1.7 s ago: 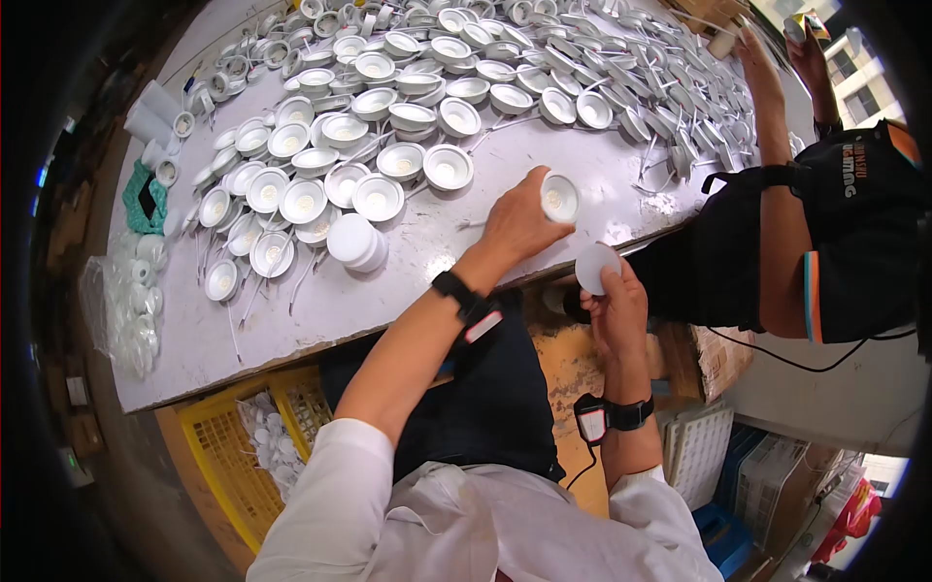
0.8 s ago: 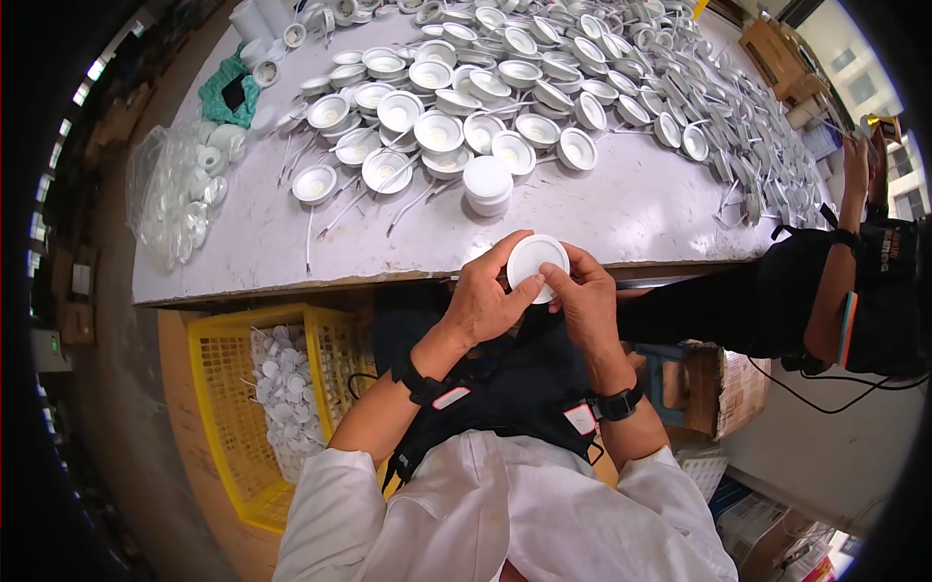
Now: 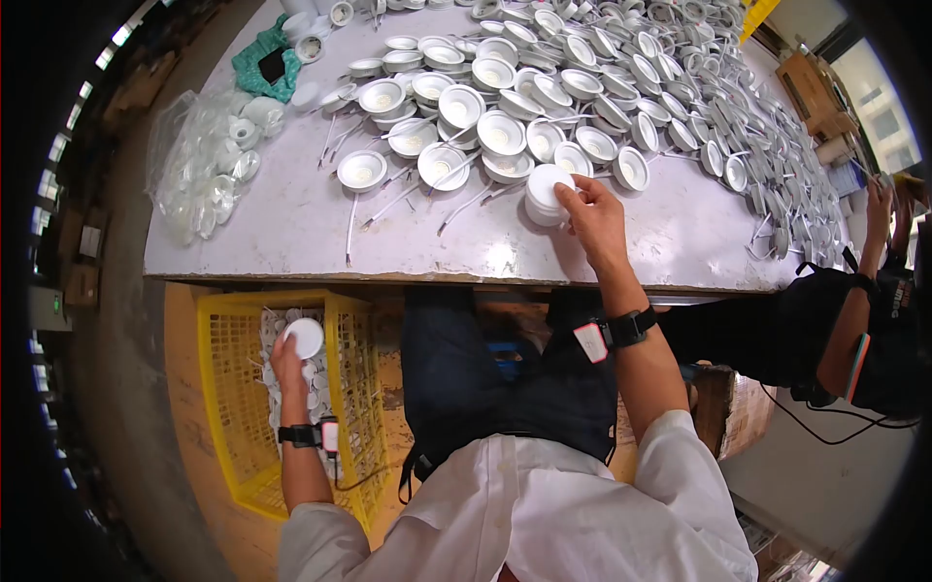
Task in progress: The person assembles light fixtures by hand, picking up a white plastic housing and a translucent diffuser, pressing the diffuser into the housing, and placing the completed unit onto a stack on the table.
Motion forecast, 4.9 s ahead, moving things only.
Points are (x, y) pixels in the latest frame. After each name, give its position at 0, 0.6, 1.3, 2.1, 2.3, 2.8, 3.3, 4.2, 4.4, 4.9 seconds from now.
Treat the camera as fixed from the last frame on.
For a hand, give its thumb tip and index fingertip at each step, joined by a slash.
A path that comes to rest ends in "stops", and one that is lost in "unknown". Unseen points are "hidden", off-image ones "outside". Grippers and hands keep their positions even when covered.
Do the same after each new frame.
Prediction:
translucent diffuser disc: (550, 185) (589, 211) (622, 275) (701, 299) (711, 313) (737, 313) (727, 284) (705, 296) (693, 298) (637, 309)
white round light housing: hidden hidden hidden hidden (740, 233) (740, 243) (738, 284) (707, 297) (695, 299) (640, 310)
left hand: (291, 336)/(292, 329) (340, 343)/(341, 339) (621, 273)/(612, 276) (677, 286)/(681, 265) (702, 282)/(709, 251) (729, 256)/(731, 222) (718, 298)/(732, 259) (691, 315)/(702, 268) (681, 304)/(685, 268) (634, 315)/(635, 279)
right hand: (561, 188)/(568, 182) (603, 213)/(598, 201) (629, 279)/(625, 267) (706, 305)/(701, 301) (716, 317)/(711, 318) (742, 317)/(739, 317) (739, 291)/(735, 282) (713, 298)/(716, 283) (701, 300)/(706, 284) (647, 306)/(650, 284)

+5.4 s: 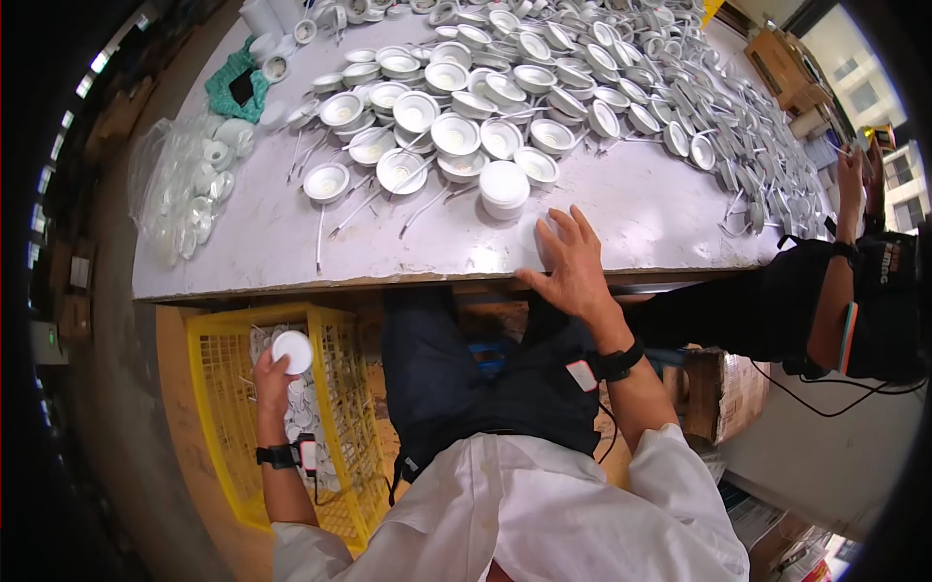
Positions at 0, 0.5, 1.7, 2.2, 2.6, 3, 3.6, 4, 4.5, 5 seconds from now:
translucent diffuser disc: (540, 244) (531, 279) (638, 288) (690, 273) (676, 279) (593, 275) (552, 280) (423, 314) hidden hidden
white round light housing: hidden hidden (693, 212) (691, 215) (674, 253) (605, 278) (555, 283) (418, 315) hidden hidden
translucent diffuser disc: hidden hidden hidden hidden hidden hidden (503, 183) (503, 183) (507, 182) (544, 227)
left hand: (286, 357)/(284, 344) (367, 344)/(374, 342) (633, 282)/(651, 269) (686, 237)/(685, 183) (671, 292)/(659, 229) (613, 308)/(598, 252) (551, 287)/(548, 248) (406, 300)/(408, 281) (265, 391)/(263, 388) (447, 316)/(454, 307)
right hand: (535, 262)/(543, 228) (548, 297)/(531, 283) (659, 280)/(643, 280) (709, 275)/(704, 275) (700, 277)/(694, 274) (617, 279)/(616, 272) (568, 277)/(577, 279) (534, 230)/(538, 228) (526, 185)/(534, 176) (563, 227)/(560, 226)

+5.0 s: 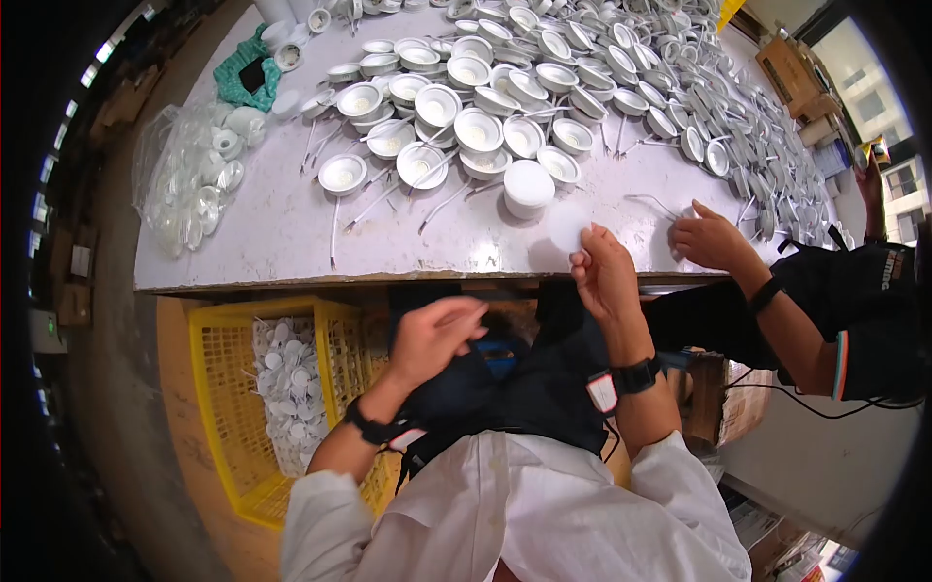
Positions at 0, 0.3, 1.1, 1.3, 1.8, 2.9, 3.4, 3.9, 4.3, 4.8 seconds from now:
translucent diffuser disc: (569, 228) (599, 289) (695, 277) (720, 262) (686, 266) (536, 294) (348, 334) hidden hidden hidden
white round light housing: hidden (688, 216) (688, 216) (692, 220) (677, 266) (536, 292) (347, 334) hidden hidden hidden
translucent diffuser disc: (529, 183) (529, 183) (529, 183) (529, 183) (529, 183) (529, 183) (529, 183) (550, 185) (579, 230) (601, 288)
left hand: (470, 315)/(476, 306) (594, 284)/(596, 292) (677, 257)/(677, 213) (692, 237)/(688, 191) (685, 290)/(682, 240) (528, 295)/(538, 257) (337, 320)/(335, 307) (266, 397)/(268, 397) (452, 322)/(461, 318) (597, 277)/(594, 286)
right hand: (587, 228)/(584, 228) (613, 291)/(604, 286) (698, 279)/(692, 279) (723, 265)/(717, 263) (690, 269)/(688, 260) (545, 285)/(561, 287) (549, 196)/(562, 188) (560, 186)/(566, 180) (594, 230)/(588, 228) (610, 278)/(602, 281)

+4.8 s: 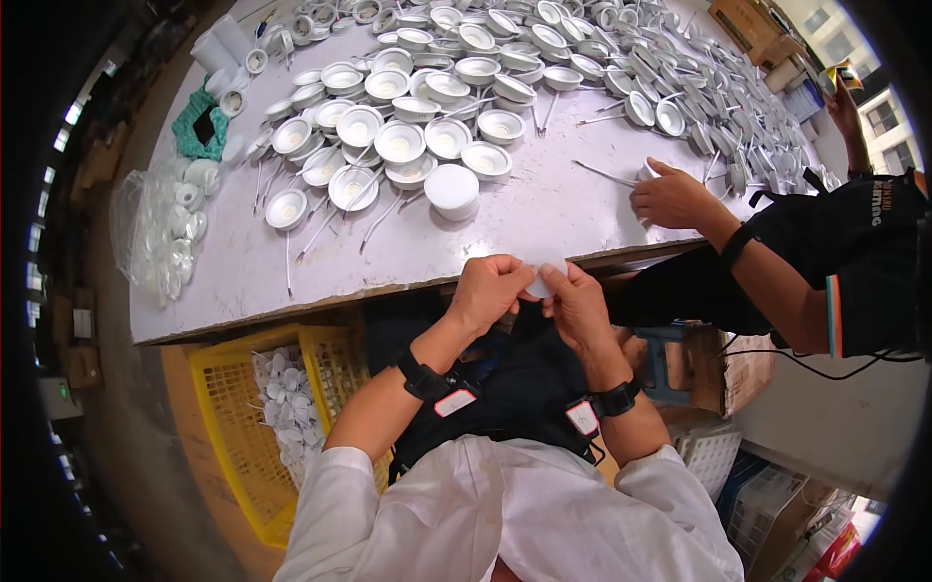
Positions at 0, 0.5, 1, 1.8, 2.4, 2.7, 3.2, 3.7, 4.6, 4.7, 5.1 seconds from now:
translucent diffuser disc: (542, 278) (599, 256) (649, 266) (582, 266) (517, 282) (431, 305) hidden hidden hidden hidden hidden
white round light housing: hidden (650, 181) (653, 185) (583, 267) (515, 284) (426, 307) hidden hidden hidden hidden hidden
translucent diffuser disc: (451, 186) (451, 186) (451, 186) (451, 186) (451, 186) (451, 186) (455, 186) (502, 182) (548, 270) (550, 269) (545, 277)
left hand: (534, 268)/(535, 277) (583, 252)/(577, 252) (650, 208)/(639, 162) (590, 294)/(576, 236) (510, 286)/(510, 245) (433, 316)/(417, 276) (266, 413)/(260, 412) (368, 353)/(373, 347) (542, 266)/(541, 278) (541, 266)/(544, 277) (541, 263)/(534, 282)
right hand: (550, 266)/(543, 270) (610, 256)/(600, 259) (659, 264)/(653, 271) (596, 264)/(596, 243) (526, 276)/(528, 255) (471, 269)/(475, 249) (461, 189)/(477, 171) (513, 183)/(514, 175) (564, 259)/(558, 268) (569, 259)/(559, 268) (555, 266)/(549, 271)

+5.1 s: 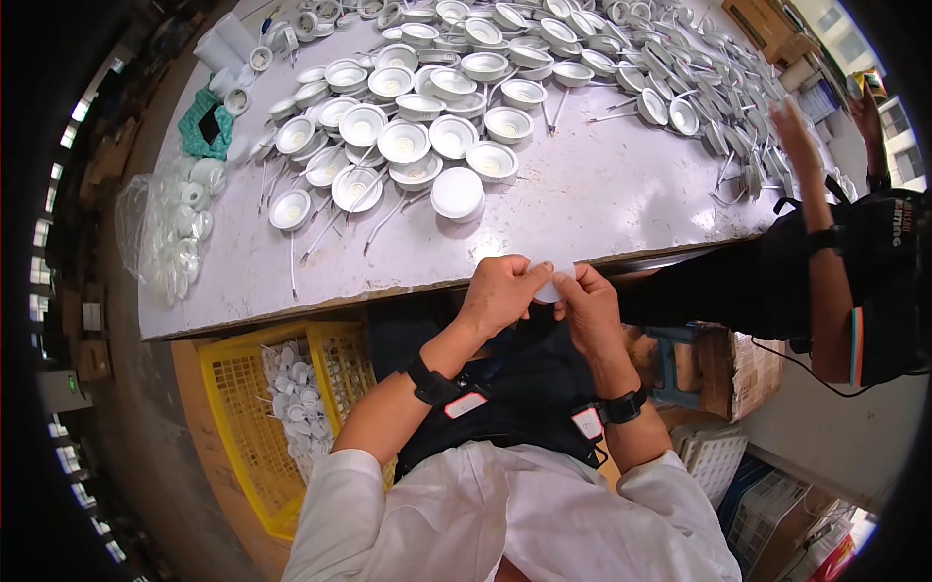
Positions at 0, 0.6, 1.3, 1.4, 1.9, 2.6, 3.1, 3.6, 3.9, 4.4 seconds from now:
translucent diffuser disc: (550, 284) (613, 274) (663, 268) (663, 256) (583, 264) (532, 282) (491, 295) (316, 355) hidden hidden
white round light housing: hidden hidden (650, 179) (631, 197) (584, 262) (537, 278) (497, 290) (316, 356) hidden hidden
left hand: (546, 269)/(540, 288) (584, 262)/(579, 249) (656, 199)/(636, 161) (639, 223)/(616, 176) (586, 303)/(568, 233) (525, 271)/(521, 246) (486, 282)/(487, 262) (313, 358)/(302, 342) (273, 411)/(264, 408) (403, 336)/(404, 320)
right hand: (561, 272)/(555, 277) (620, 268)/(610, 269) (667, 265)/(660, 262) (668, 254)/(660, 246) (596, 258)/(599, 243) (548, 267)/(553, 254) (506, 280)/(514, 272) (476, 192)/(493, 181) (470, 189)/(483, 177) (486, 181)/(490, 169)

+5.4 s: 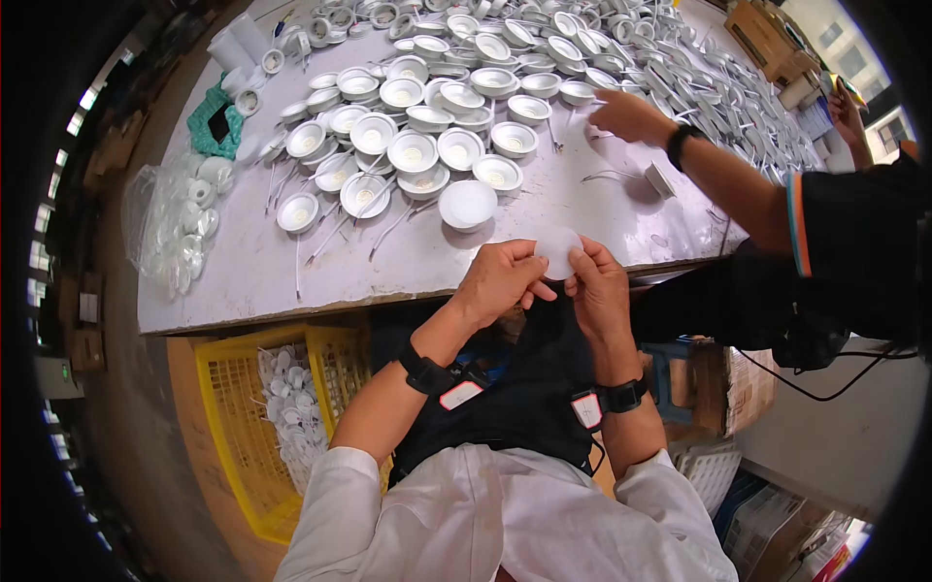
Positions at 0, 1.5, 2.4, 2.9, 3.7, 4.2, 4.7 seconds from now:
translucent diffuser disc: (558, 253) (690, 249) (514, 293) (505, 299) (473, 308) (390, 334) hidden
white round light housing: (657, 182) (651, 210) (506, 299) (495, 304) (460, 314) (373, 341) hidden
translucent diffuser disc: (467, 202) (467, 202) (467, 202) (467, 202) (467, 202) (467, 202) (487, 198)
left hand: (551, 256)/(553, 264) (650, 238)/(618, 199) (519, 337)/(506, 265) (500, 293)/(497, 266) (461, 304)/(461, 279) (389, 340)/(373, 308) (269, 421)/(264, 418)
right hand: (574, 249)/(568, 240) (696, 258)/(692, 253) (545, 323)/(523, 300) (529, 329)/(507, 311) (488, 297)/(497, 285) (460, 262)/(479, 259) (499, 198)/(505, 209)

